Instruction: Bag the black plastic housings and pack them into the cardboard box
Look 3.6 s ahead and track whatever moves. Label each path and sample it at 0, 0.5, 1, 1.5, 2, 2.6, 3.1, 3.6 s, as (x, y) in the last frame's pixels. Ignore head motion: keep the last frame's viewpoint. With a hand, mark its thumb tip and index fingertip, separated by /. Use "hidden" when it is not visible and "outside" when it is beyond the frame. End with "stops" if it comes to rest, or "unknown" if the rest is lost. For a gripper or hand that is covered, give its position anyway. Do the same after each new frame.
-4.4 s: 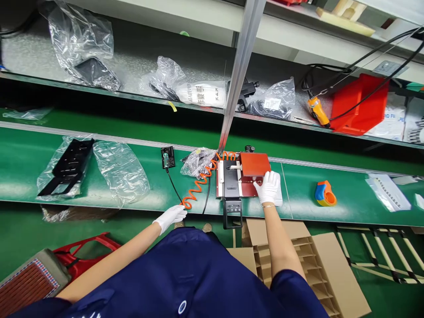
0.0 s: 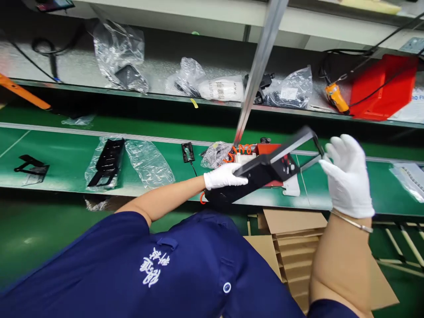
long black plastic housing with window: (262, 170) (198, 124) (180, 111) (180, 102) (182, 110) (191, 145) (194, 128) (212, 122)
left hand: (249, 181)/(245, 177) (191, 133)/(192, 135) (174, 123)/(175, 125) (177, 119)/(177, 125) (165, 116)/(175, 121) (164, 133)/(186, 136) (170, 123)/(188, 130) (189, 129)/(196, 136)
right hand: (318, 164)/(320, 150) (204, 163)/(217, 150) (208, 163)/(210, 158) (209, 162)/(210, 157) (219, 162)/(219, 155) (191, 201)/(196, 204) (217, 167)/(217, 167) (242, 157)/(240, 146)

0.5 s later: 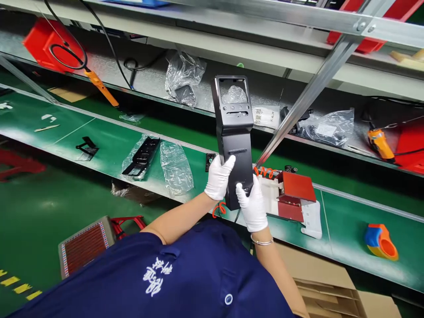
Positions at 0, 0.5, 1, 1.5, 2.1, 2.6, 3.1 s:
long black plastic housing with window: (235, 143) (223, 130) (225, 123) (224, 129) (223, 160) (228, 145) (249, 145)
left hand: (236, 155)/(235, 156) (223, 143)/(221, 144) (228, 141)/(224, 145) (216, 135)/(221, 139) (209, 149)/(225, 154) (214, 139)/(228, 148) (234, 150)/(236, 156)
right hand: (238, 183)/(249, 172) (242, 184)/(242, 179) (242, 183)/(242, 178) (253, 186)/(251, 177) (214, 215)/(216, 219) (249, 189)/(245, 188) (278, 186)/(274, 174)

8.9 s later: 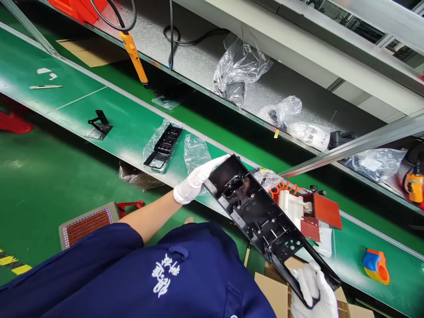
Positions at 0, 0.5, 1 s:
left hand: (212, 166)/(227, 157) (220, 162)/(234, 156) (210, 150)/(228, 150)
right hand: (314, 269)/(311, 275) (318, 270)/(314, 273) (323, 269)/(314, 269)

